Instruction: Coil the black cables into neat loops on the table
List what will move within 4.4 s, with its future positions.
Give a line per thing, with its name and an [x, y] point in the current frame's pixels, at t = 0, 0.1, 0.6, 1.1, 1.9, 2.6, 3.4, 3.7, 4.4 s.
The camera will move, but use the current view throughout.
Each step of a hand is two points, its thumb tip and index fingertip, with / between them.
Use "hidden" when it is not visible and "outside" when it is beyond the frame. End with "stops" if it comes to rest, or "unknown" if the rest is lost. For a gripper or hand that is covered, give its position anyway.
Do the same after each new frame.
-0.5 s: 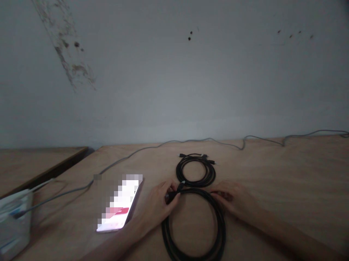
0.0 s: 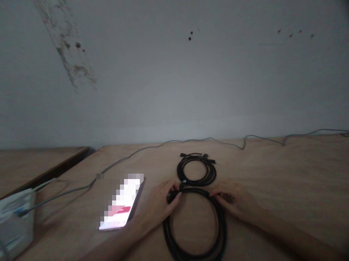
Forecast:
right hand: [216, 195]/[210, 197] [217, 195]/[210, 198] [213, 189]/[208, 190] [209, 198]/[219, 205] [214, 200]/[222, 204] [214, 194]/[209, 196] [216, 193]/[209, 193] [215, 194]/[206, 192] [215, 190]/[212, 192]

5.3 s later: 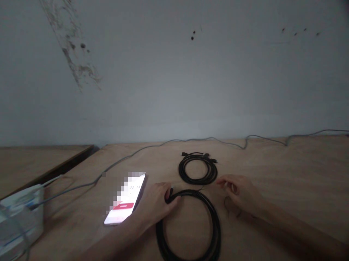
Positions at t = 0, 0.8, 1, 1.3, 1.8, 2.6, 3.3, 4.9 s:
large coiled black cable: [188, 226] [193, 221] [193, 221] [191, 219] [191, 222] [191, 222] [192, 219] [189, 219]
left hand: [178, 197]/[167, 201] [177, 199]/[183, 198] [177, 198]/[182, 198] [177, 198]/[178, 200] [174, 193]/[165, 208] [174, 200]/[168, 204] [174, 203]/[164, 209] [170, 202]/[172, 192]
right hand: [227, 186]/[216, 185] [226, 193]/[224, 198] [225, 190]/[225, 196] [227, 188]/[227, 194] [227, 195]/[227, 199] [236, 193]/[235, 194] unknown

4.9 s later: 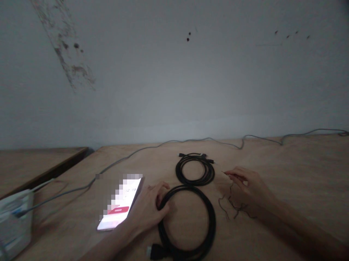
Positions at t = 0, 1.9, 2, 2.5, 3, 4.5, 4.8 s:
right hand: [230, 176]/[224, 177] [222, 192]/[222, 196] [222, 192]/[221, 196] [219, 195]/[220, 198] [217, 194]/[216, 198] [210, 190]/[205, 193] [211, 190]/[207, 194]

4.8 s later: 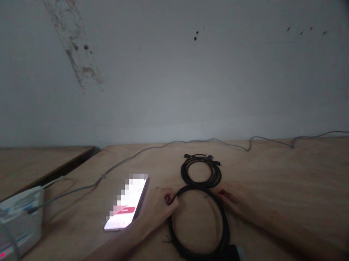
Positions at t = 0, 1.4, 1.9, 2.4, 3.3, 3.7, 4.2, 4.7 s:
right hand: [219, 193]/[214, 196] [220, 193]/[215, 196] [221, 193]/[218, 198] [213, 203]/[210, 205] unknown

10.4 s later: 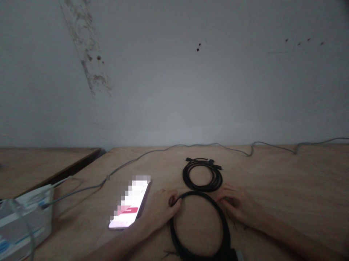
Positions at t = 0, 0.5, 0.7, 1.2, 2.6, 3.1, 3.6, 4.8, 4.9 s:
large coiled black cable: [200, 227] [198, 229] [194, 231] [192, 232] hidden [194, 197] [192, 208] [183, 184] [184, 185]
left hand: [180, 200]/[172, 208] [177, 201]/[169, 210] [172, 204]/[164, 211] [168, 209]/[159, 216] [172, 193]/[167, 208] [171, 195]/[166, 206] [186, 239]/[180, 229] [176, 202]/[175, 206] [178, 206]/[176, 208]
right hand: [220, 199]/[215, 203] [227, 196]/[216, 190] [229, 189]/[221, 189] [228, 188]/[220, 188] unknown

